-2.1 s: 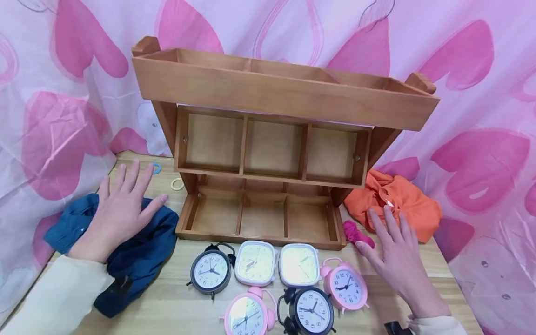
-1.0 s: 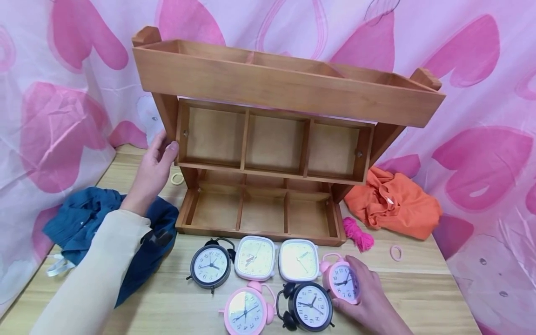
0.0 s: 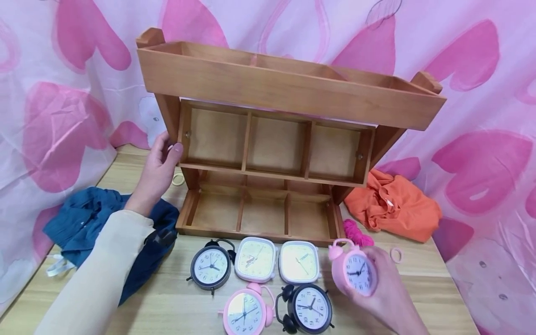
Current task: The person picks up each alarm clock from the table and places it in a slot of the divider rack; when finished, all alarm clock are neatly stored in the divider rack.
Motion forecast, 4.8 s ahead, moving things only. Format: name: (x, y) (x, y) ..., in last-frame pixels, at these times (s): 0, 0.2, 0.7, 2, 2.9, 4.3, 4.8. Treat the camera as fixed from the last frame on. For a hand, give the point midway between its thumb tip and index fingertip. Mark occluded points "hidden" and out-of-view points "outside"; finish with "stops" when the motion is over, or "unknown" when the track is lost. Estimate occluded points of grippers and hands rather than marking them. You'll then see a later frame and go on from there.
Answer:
pink twin-bell alarm clock: (355, 273) (350, 241) (318, 214) (317, 219) stops
black twin-bell alarm clock: (310, 308) (310, 308) (310, 308) (310, 308) (309, 308) (270, 207) (268, 211)
right hand: (353, 271) (350, 242) (316, 215) (321, 270) (311, 309) (271, 207) (270, 208)

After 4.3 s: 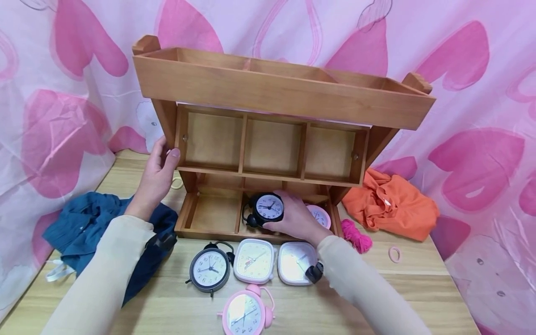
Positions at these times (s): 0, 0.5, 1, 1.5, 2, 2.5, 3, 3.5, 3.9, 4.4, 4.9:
white square alarm clock: (297, 263) (297, 263) (297, 263) (297, 263) (300, 264) (298, 267) (294, 266) (304, 263) (277, 233) (233, 211) (210, 210)
right hand: (268, 209) (267, 210) (286, 218) (316, 244) (310, 265) (308, 270) (303, 269) (311, 267) (285, 237) (237, 216) (216, 209)

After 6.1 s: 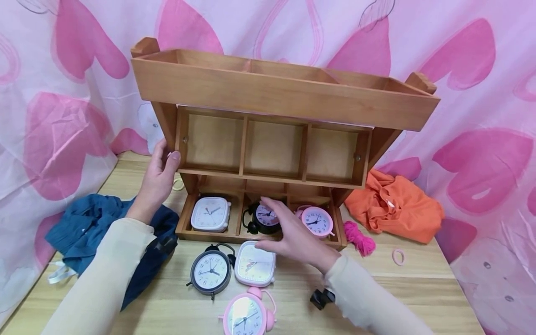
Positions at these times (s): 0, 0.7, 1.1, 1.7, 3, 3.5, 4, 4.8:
white square alarm clock: (255, 263) (255, 263) (254, 264) (258, 267) (333, 157) stops
right hand: (257, 222) (268, 265) (260, 267) (263, 269) (341, 163) (346, 168) (300, 225) (243, 323)

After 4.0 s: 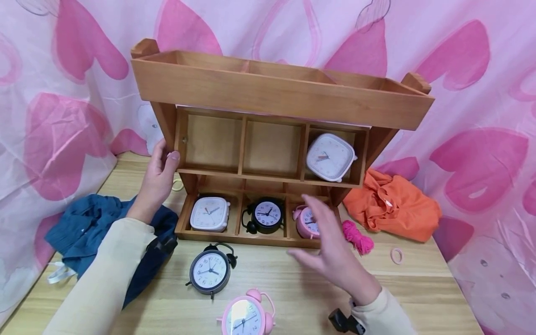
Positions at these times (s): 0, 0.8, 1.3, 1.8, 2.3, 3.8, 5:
pink twin-bell alarm clock: (245, 319) (244, 320) (245, 314) (266, 214) (273, 153) (265, 149) (270, 155)
right hand: (298, 224) (242, 322) (242, 319) (264, 219) (273, 157) (270, 151) (209, 275)

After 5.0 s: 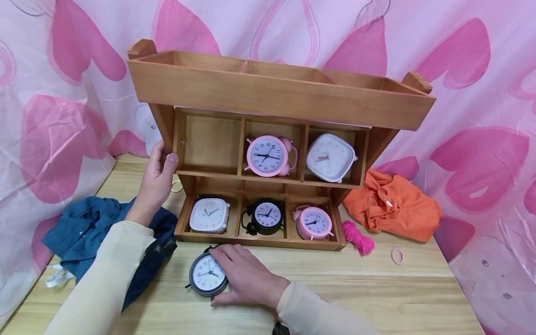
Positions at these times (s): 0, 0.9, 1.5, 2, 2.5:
black twin-bell alarm clock: (209, 274) (213, 273) (218, 173) (207, 141) (200, 151)
right hand: (208, 277) (211, 277) (216, 178) (205, 142) (199, 152)

